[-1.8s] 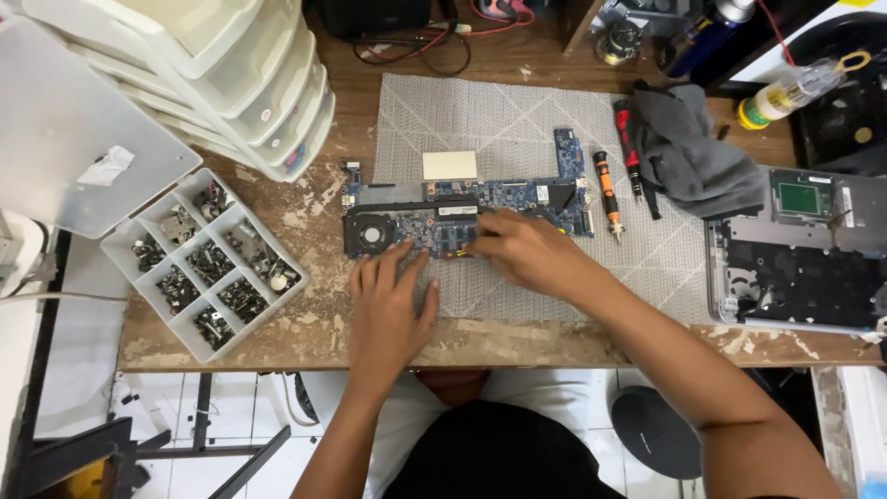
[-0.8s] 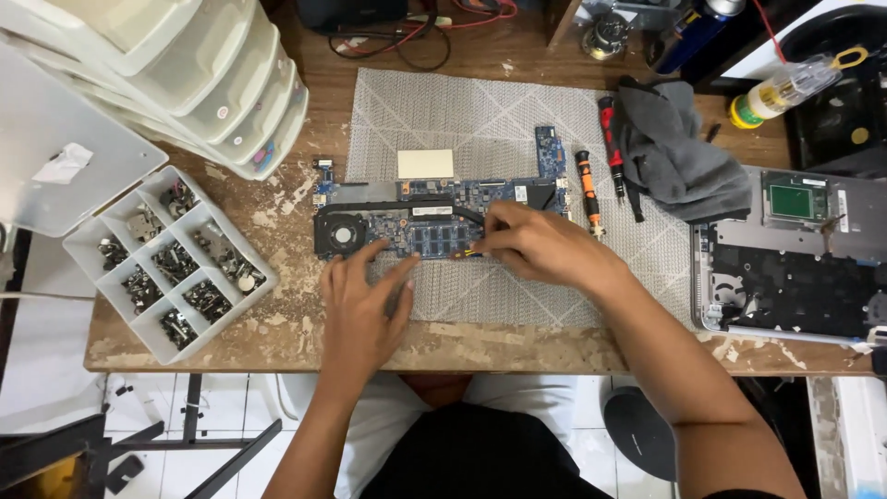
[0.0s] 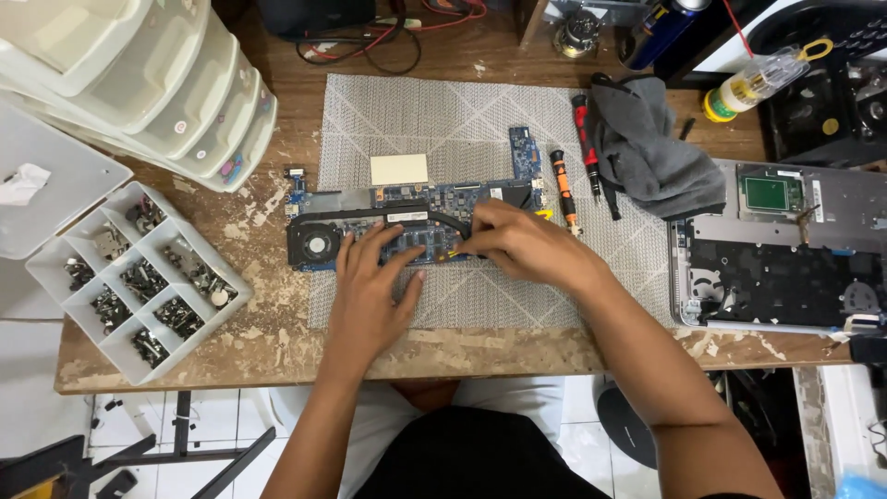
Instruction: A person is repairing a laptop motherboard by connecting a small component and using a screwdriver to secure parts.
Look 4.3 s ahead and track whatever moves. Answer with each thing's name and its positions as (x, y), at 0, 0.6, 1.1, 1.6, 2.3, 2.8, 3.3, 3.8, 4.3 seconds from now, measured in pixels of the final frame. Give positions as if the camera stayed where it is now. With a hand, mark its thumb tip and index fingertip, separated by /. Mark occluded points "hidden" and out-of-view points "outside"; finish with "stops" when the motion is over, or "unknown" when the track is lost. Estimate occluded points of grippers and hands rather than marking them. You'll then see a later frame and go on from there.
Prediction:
small yellow-handled brush: (471, 244) (474, 237) (467, 240) (490, 295) (489, 298) (491, 300) (488, 272) (461, 228) (434, 227)
left hand: (421, 274)/(422, 252) (421, 274)/(423, 253) (421, 274)/(422, 251) (420, 275)/(422, 252) (421, 275)/(422, 252) (421, 275)/(422, 252) (419, 276)/(418, 245) (380, 266)/(366, 219) (372, 265)/(367, 217)
right hand: (487, 244)/(464, 252) (483, 241)/(464, 247) (479, 248)/(470, 251) (462, 276)/(464, 272) (467, 280)/(465, 276) (469, 287)/(467, 285) (464, 254)/(460, 251) (451, 231)/(445, 230) (418, 230)/(408, 233)

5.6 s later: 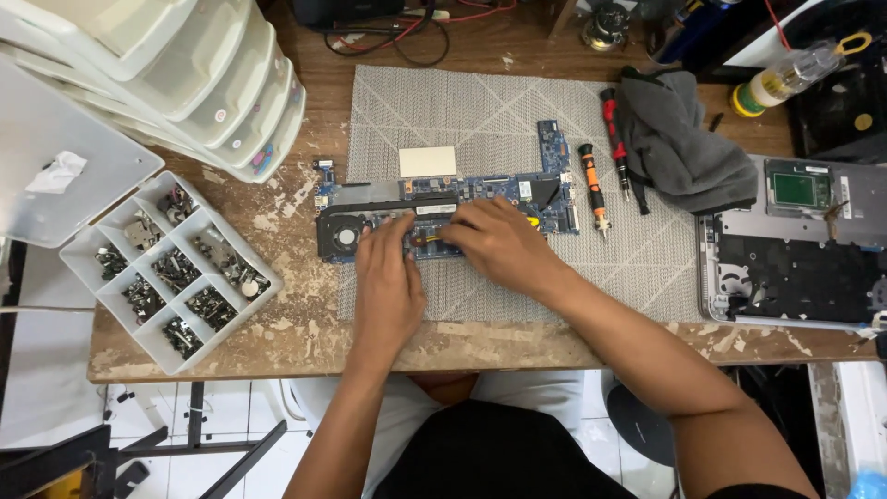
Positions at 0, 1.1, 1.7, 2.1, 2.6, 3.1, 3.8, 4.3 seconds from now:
small yellow-handled brush: (468, 231) (510, 221) (509, 239) (503, 218) (471, 219) (449, 246) (469, 296) (471, 245)
left hand: (404, 262)/(412, 214) (415, 256)/(429, 228) (422, 256)/(428, 229) (425, 257)/(427, 225) (425, 258)/(419, 219) (415, 272)/(410, 215) (400, 270)/(414, 220) (400, 271)/(415, 223)
right hand: (457, 237)/(447, 243) (510, 224)/(506, 226) (495, 236)/(487, 229) (487, 221)/(482, 223) (459, 222)/(449, 226) (445, 253)/(441, 248) (445, 281)/(443, 277) (453, 253)/(453, 257)

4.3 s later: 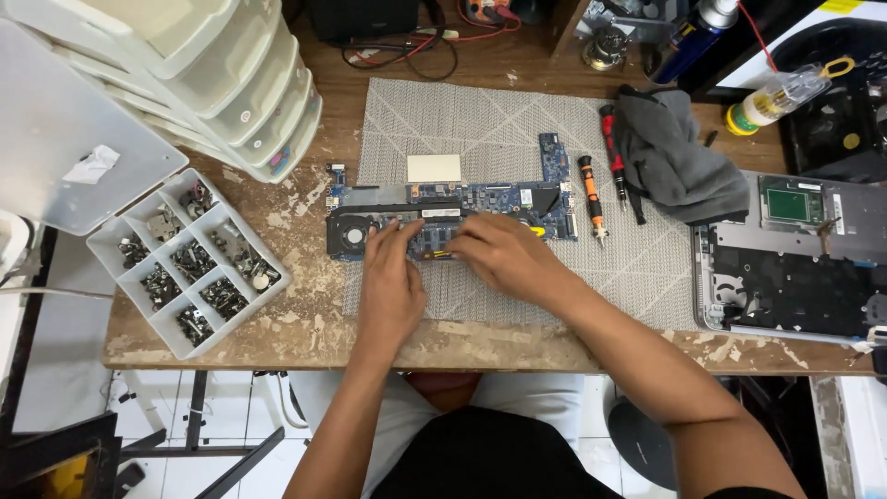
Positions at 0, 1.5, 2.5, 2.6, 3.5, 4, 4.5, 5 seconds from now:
blue laptop motherboard: (449, 215) (462, 186) stops
small yellow-handled brush: (474, 245) (525, 204) (536, 195) (534, 196) (516, 203) (499, 198) (483, 191) (479, 172)
left hand: (405, 270)/(421, 224) (436, 228)/(443, 207) (444, 172)/(448, 166) stops
right hand: (456, 252)/(456, 257) (520, 215)/(512, 205) (528, 200)/(523, 195) (523, 198)/(518, 195) (510, 203)/(503, 199) (503, 204)/(497, 200) (489, 196)/(488, 195) (482, 174)/(482, 180)

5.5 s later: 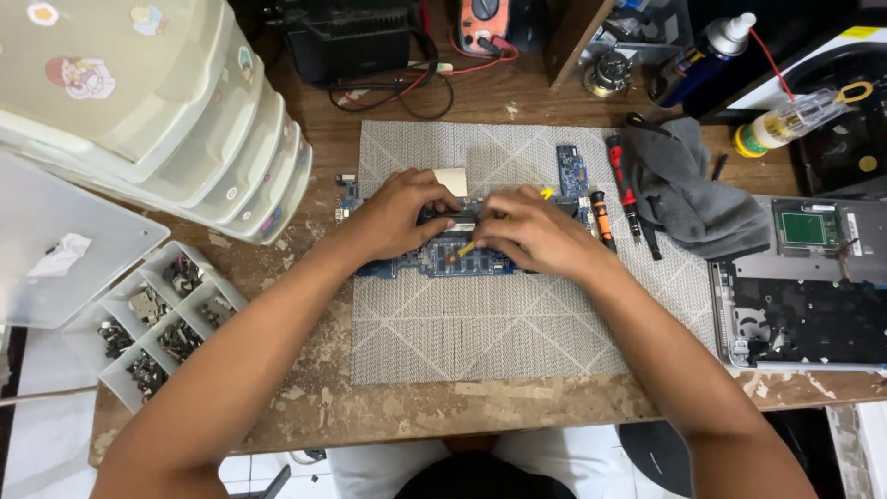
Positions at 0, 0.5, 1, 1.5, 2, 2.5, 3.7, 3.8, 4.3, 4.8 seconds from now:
small yellow-handled brush: (488, 237) (488, 238) (487, 233) (468, 259) (483, 256) (462, 249) (505, 265) (505, 262) (511, 251) (510, 252)
right hand: (484, 240)/(483, 248) (484, 243)/(482, 250) (481, 238)/(480, 238) (475, 258)/(476, 262) (481, 258)/(482, 262) (473, 251)/(476, 256) (504, 267)/(514, 270) (506, 262)/(513, 264) (501, 255)/(513, 258) (500, 257)/(510, 261)

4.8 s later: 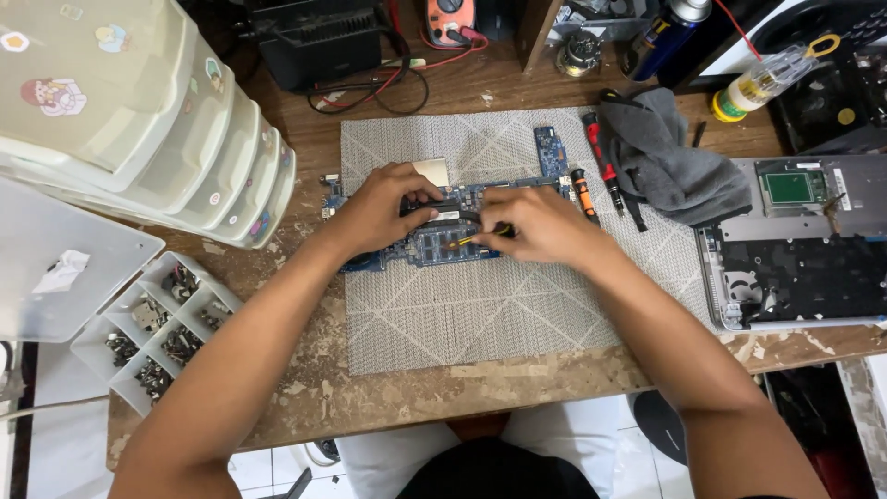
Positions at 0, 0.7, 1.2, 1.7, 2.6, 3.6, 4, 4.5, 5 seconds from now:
small yellow-handled brush: (492, 234) (500, 237) (496, 240) (485, 231) (457, 231) (507, 232) (510, 242) (506, 245) (464, 257)
right hand: (483, 239)/(493, 242) (498, 240)/(507, 242) (493, 245)/(508, 247) (482, 236)/(495, 239) (465, 234)/(481, 238) (506, 235)/(518, 237) (506, 246)/(518, 247) (501, 248)/(515, 251) (467, 261)/(476, 266)

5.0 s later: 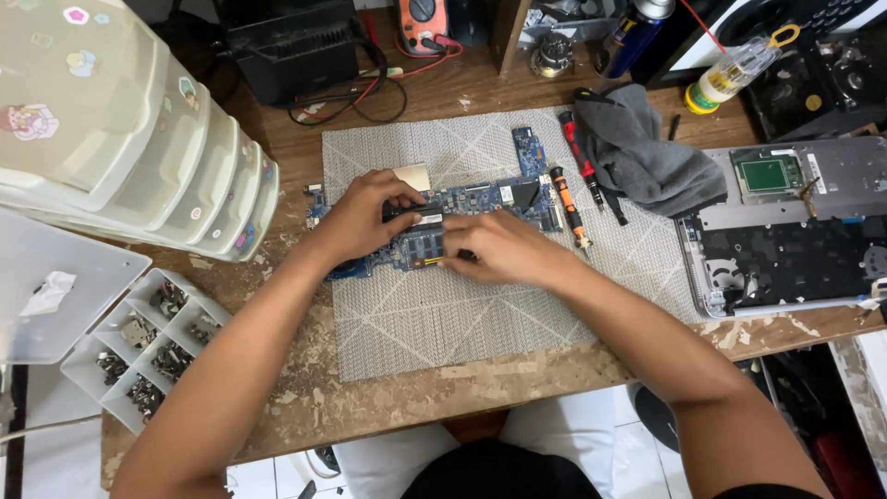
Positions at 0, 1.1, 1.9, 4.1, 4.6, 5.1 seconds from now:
small yellow-handled brush: (448, 259) (498, 211) (493, 229) (476, 216) stops
right hand: (451, 263)/(459, 268) (493, 224)/(497, 223) (491, 234)/(499, 234) unknown

